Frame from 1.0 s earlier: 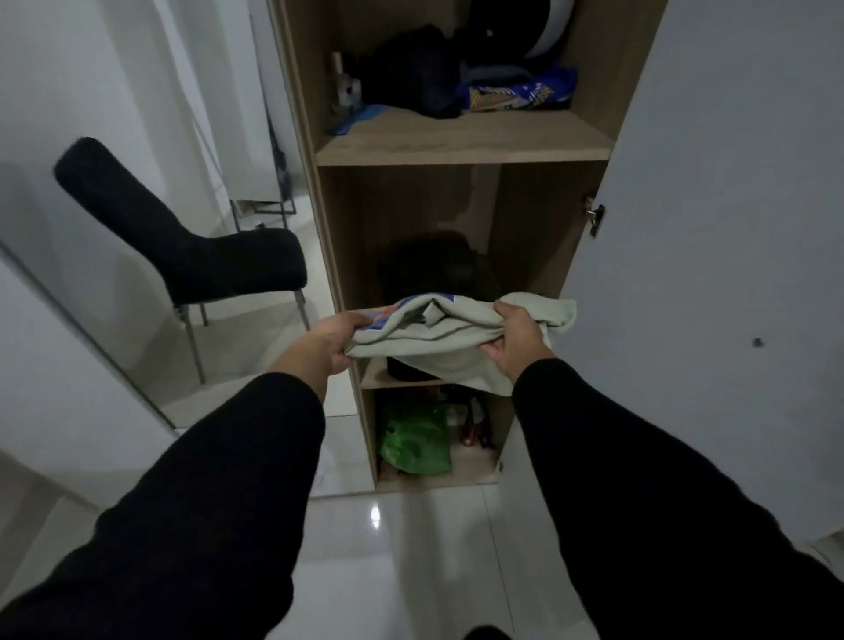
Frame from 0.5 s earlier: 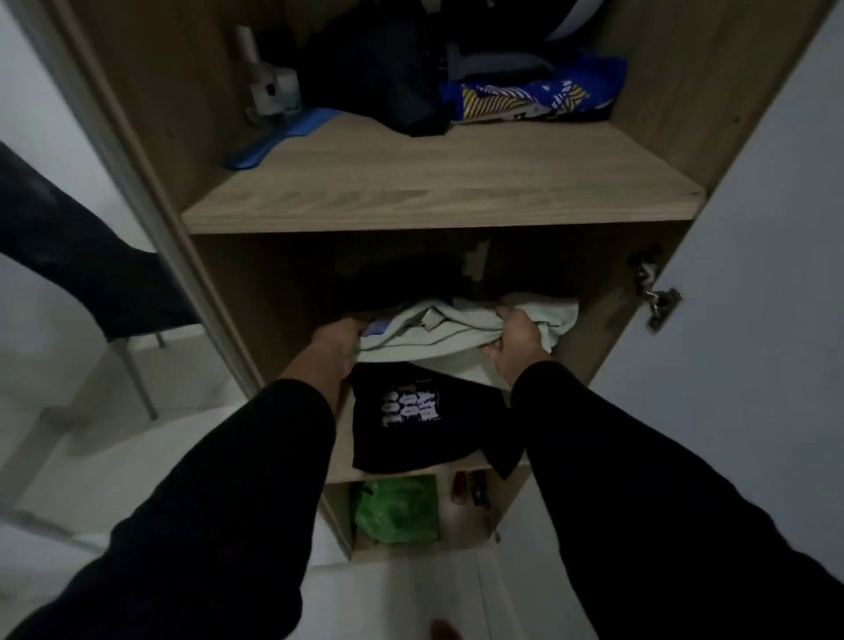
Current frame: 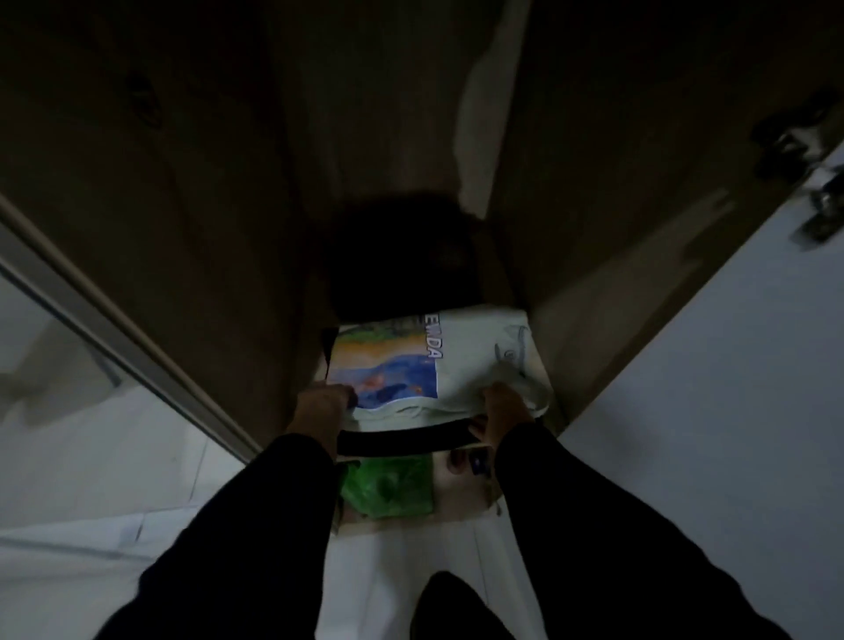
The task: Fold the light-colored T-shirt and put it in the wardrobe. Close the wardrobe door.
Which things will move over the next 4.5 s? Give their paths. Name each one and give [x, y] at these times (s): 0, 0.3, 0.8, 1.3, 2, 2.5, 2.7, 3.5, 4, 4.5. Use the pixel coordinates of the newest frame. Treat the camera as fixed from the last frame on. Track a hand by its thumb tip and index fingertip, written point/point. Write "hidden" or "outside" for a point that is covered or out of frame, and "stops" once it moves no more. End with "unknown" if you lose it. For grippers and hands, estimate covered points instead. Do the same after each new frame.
white wardrobe door: [725, 422] [725, 422] [725, 422] [725, 422] outside outside outside [647, 5] outside outside
left hand: [355, 390]/[353, 388] [357, 403]/[339, 399] [371, 446]/[322, 373] unknown
right hand: [481, 385]/[487, 384] [466, 410]/[488, 399] [587, 432]/[664, 398] unknown

